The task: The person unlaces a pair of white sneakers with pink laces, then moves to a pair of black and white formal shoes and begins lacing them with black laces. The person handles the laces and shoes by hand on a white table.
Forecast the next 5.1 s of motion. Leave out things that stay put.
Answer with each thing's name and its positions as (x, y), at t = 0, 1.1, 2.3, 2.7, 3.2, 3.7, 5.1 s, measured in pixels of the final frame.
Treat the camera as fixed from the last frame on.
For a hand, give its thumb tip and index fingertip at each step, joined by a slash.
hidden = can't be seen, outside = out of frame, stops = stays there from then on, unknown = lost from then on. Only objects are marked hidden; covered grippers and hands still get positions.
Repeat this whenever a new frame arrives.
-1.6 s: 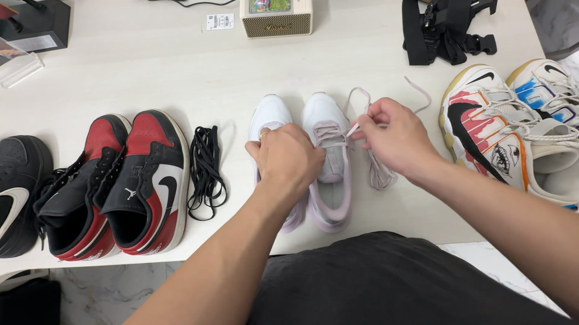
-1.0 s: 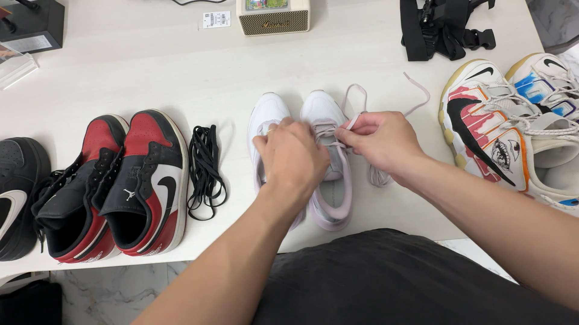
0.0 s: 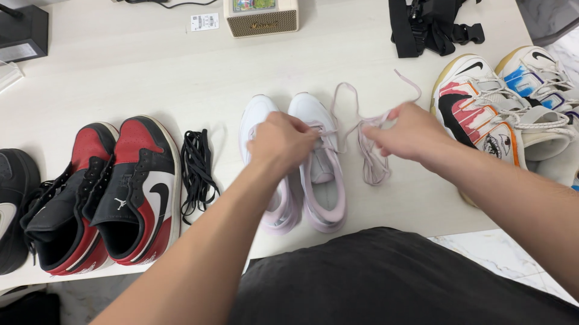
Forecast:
white and pink sneaker: (319, 162) (322, 161) (324, 154) (325, 154) (326, 152) (322, 156) (321, 158)
pink shoelace: (355, 126) (331, 136) (331, 124) (336, 123) (335, 120) (318, 121) (317, 124)
left hand: (313, 136)/(308, 138) (312, 140)/(296, 146) (291, 117)/(285, 120) (303, 135)/(295, 135) (314, 127)/(299, 131) (285, 106)/(263, 114) (302, 141)/(300, 151)
right hand: (370, 125)/(392, 120) (326, 157)/(326, 139) (339, 156)/(359, 177) (339, 160)/(361, 180) (338, 160)/(364, 178) (337, 160)/(363, 180) (332, 165)/(350, 184)

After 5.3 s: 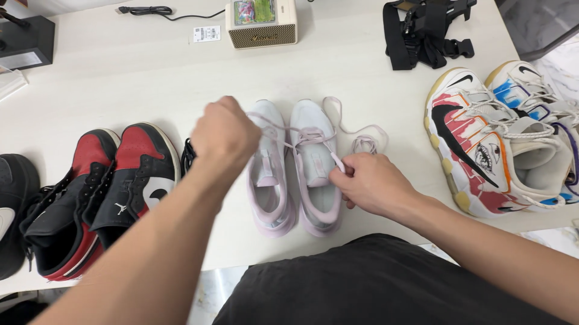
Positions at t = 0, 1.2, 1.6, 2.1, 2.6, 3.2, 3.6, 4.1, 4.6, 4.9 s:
pink shoelace: (303, 135) (302, 135) (311, 135) (306, 139) (310, 138) (307, 135) (317, 133) (316, 137) (324, 133) (317, 138)
left hand: (248, 127)/(239, 123) (256, 121)/(258, 130) (284, 123)/(273, 126) (302, 157)/(296, 157) (300, 153)/(294, 156) (296, 155)/(289, 157) stops
right hand: (333, 173)/(343, 189) (314, 151)/(322, 151) (330, 136)/(330, 133) (315, 146)/(310, 136) (324, 143)/(325, 136) (319, 136)/(331, 133) (327, 109)/(345, 110) (330, 124)/(349, 120) (360, 105)/(373, 106) (329, 136)/(332, 140)

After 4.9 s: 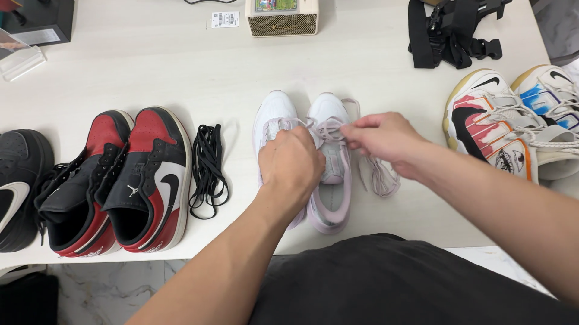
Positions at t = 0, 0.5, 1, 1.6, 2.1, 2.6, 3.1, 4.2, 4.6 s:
pink shoelace: (333, 132) (333, 131) (356, 126) (352, 132) (345, 135) (355, 129) (338, 132) (338, 131) (328, 120)
left hand: (310, 153)/(305, 153) (311, 154)/(301, 152) (309, 156)/(301, 154) (309, 154)/(301, 154) (312, 155)/(303, 152) (311, 154)/(301, 151) (323, 135)/(313, 133) (323, 145)/(304, 138) (316, 146)/(309, 152)
right hand: (345, 130)/(348, 135) (349, 134)/(361, 143) (421, 80)/(435, 69) (417, 113)/(424, 112) (351, 137)/(350, 135) (382, 125)/(377, 114) (335, 148)/(356, 136) (337, 140)/(347, 132) (326, 102)/(330, 99)

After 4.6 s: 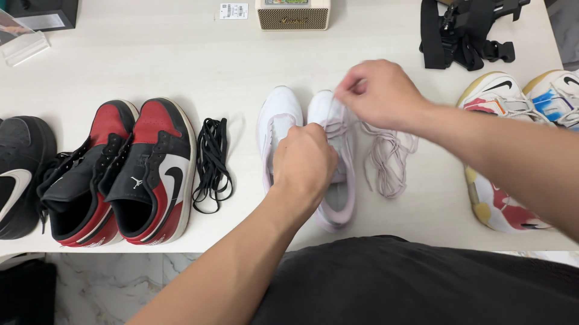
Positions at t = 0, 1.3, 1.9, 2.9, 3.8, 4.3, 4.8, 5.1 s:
white and pink sneaker: (335, 161) (339, 160) (342, 158) (347, 160) (342, 168) stops
pink shoelace: (339, 119) hidden (355, 116) (364, 119) (368, 150) (363, 141) (357, 132) (354, 134)
left hand: (326, 147)/(319, 152) (320, 166)/(324, 167) (323, 162)/(326, 162) (333, 163)/(334, 165) (324, 149)/(326, 150) (323, 155)/(326, 152) (323, 148)/(323, 145) (325, 146)/(325, 143)

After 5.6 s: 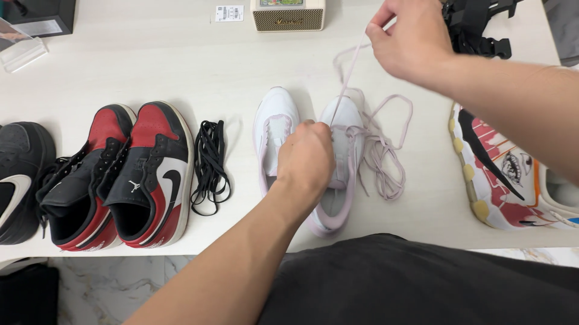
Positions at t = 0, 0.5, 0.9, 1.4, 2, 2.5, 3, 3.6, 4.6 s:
white and pink sneaker: (337, 165) (339, 167) (345, 168) (349, 173) (360, 175) (362, 179) (352, 171) (343, 161) (344, 167)
pink shoelace: (354, 95) (379, 85) (391, 89) (386, 102) (405, 104) (418, 101) (407, 107) (392, 102) (386, 99)
left hand: (319, 148)/(323, 147) (328, 139)/(327, 132) (332, 142)/(331, 137) (331, 146)/(338, 135) (367, 165)/(350, 149) (365, 166)/(349, 149) (332, 146)/(324, 142) (342, 159)/(318, 165) (347, 64)/(344, 93)
right hand: (370, 36)/(377, 37) (344, 123)/(331, 115) (343, 133)/(343, 128) (392, 92)/(396, 74) (417, 120)/(415, 120) (423, 141)/(417, 146) (353, 203)/(372, 187) (405, 137)/(403, 126) (390, 100)/(380, 105)

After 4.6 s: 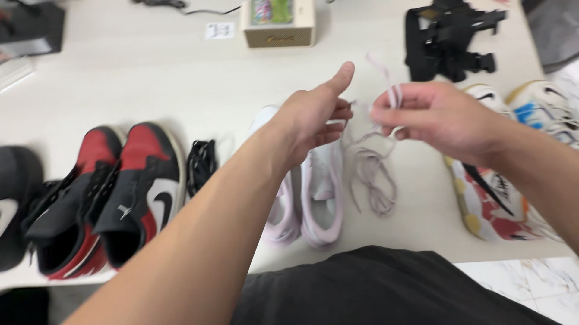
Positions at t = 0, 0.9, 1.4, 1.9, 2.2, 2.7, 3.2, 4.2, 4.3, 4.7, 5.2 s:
pink shoelace: (378, 113) (413, 113) (407, 79) (388, 85) (395, 97) (499, 8) (435, 142) (569, 14) (501, 64) outside (442, 43)
left hand: (344, 80)/(342, 106) (368, 5)/(377, 19) (388, 72)/(392, 72) (379, 69)/(381, 72) (394, 68)/(392, 87) (481, 13)/(457, 107) (399, 120)/(399, 165) (253, 193)/(241, 202) (299, 186)/(276, 149) outside/(521, 107) outside
right hand: (384, 114)/(376, 119) (470, 47)/(468, 43) (443, 42)/(401, 52) (400, 78)/(376, 75) (416, 68)/(392, 73) outside (487, 125)/(489, 106) outside outside outside/(514, 78) (466, 74)/(411, 116)

